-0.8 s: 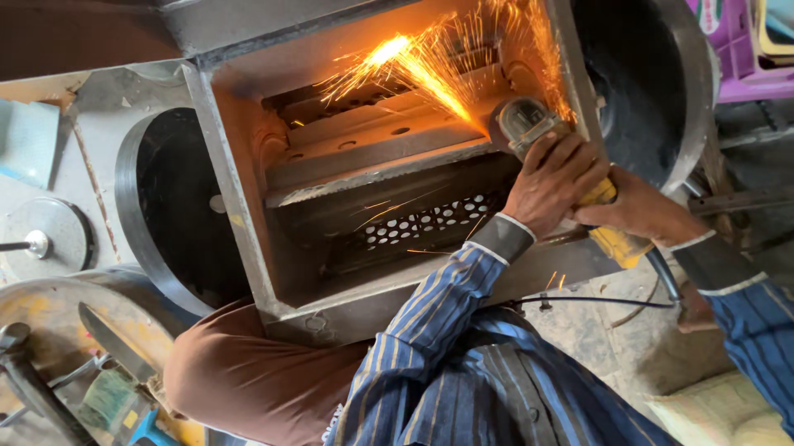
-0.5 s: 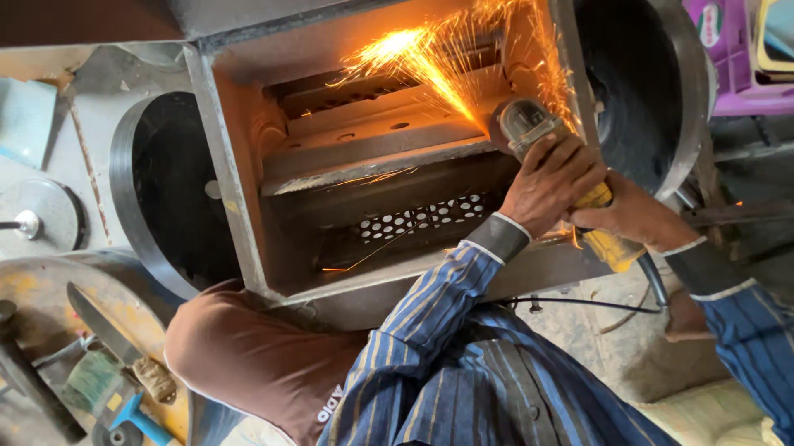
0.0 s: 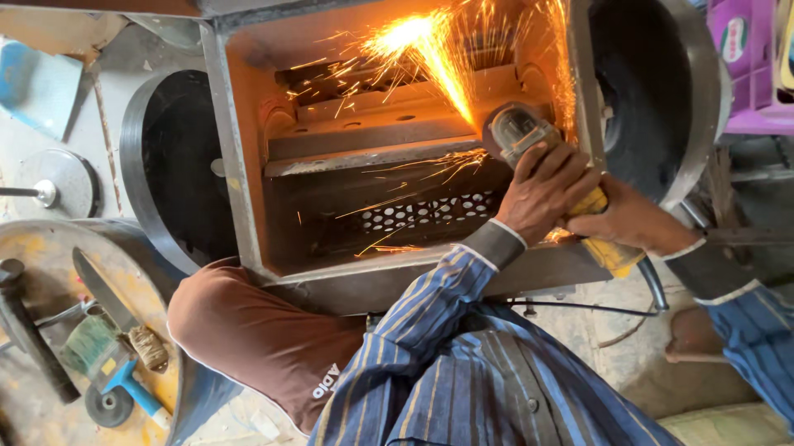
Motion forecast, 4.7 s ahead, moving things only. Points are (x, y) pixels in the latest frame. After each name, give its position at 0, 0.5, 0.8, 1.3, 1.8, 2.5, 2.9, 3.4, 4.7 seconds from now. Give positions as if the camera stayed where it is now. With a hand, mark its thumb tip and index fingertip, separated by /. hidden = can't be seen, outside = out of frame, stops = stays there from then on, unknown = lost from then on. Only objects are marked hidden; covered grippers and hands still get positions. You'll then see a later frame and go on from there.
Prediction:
yellow angle grinder: (566, 187) (570, 190) (574, 190) (572, 191) (568, 193) (585, 193) (584, 195) stops
left hand: (569, 204)/(595, 171) (573, 203)/(600, 173) (576, 212)/(606, 176) (572, 208)/(603, 176) (571, 212)/(600, 176) (587, 209)/(618, 177) (581, 215)/(615, 180) (580, 218)/(613, 180) (588, 210)/(619, 183)
right hand: (569, 226)/(573, 196) (569, 228)/(572, 202) (572, 229)/(578, 202) (572, 232)/(579, 205) (570, 235)/(578, 203) (587, 233)/(592, 204) (585, 235)/(594, 205) (586, 239)/(595, 204) (579, 230)/(584, 204)

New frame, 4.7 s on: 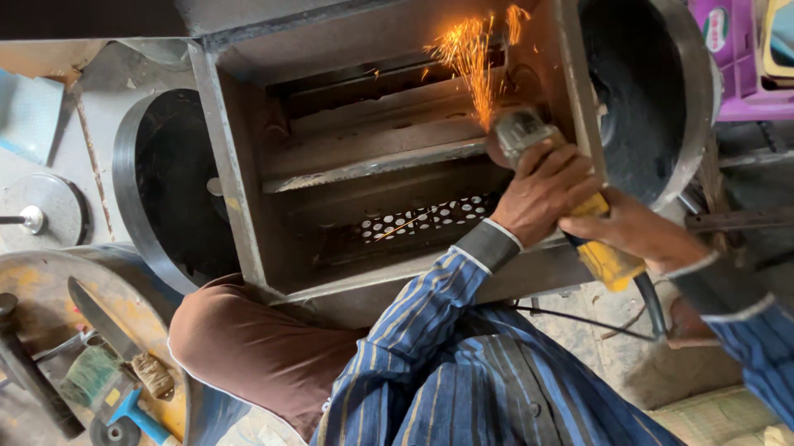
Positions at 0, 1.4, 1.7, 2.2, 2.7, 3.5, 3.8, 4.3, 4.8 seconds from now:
yellow angle grinder: (567, 196) (570, 230) (543, 219) (502, 214) (456, 210) (392, 209) (383, 209) (373, 208) (375, 213)
left hand: (573, 207)/(600, 179) (569, 230)/(599, 208) (542, 225)/(571, 198) (498, 216)/(522, 192) (459, 215)/(468, 190) (391, 203)/(393, 182) (380, 202)/(383, 184) (368, 205)/(371, 178) (370, 209)/(372, 185)
right hand: (566, 226)/(569, 200) (585, 239)/(574, 238) (561, 225)/(550, 223) (524, 220)/(510, 217) (480, 215)/(471, 216) (410, 206)/(405, 206) (400, 204)/(397, 211) (387, 204)/(384, 206) (398, 210)/(393, 210)

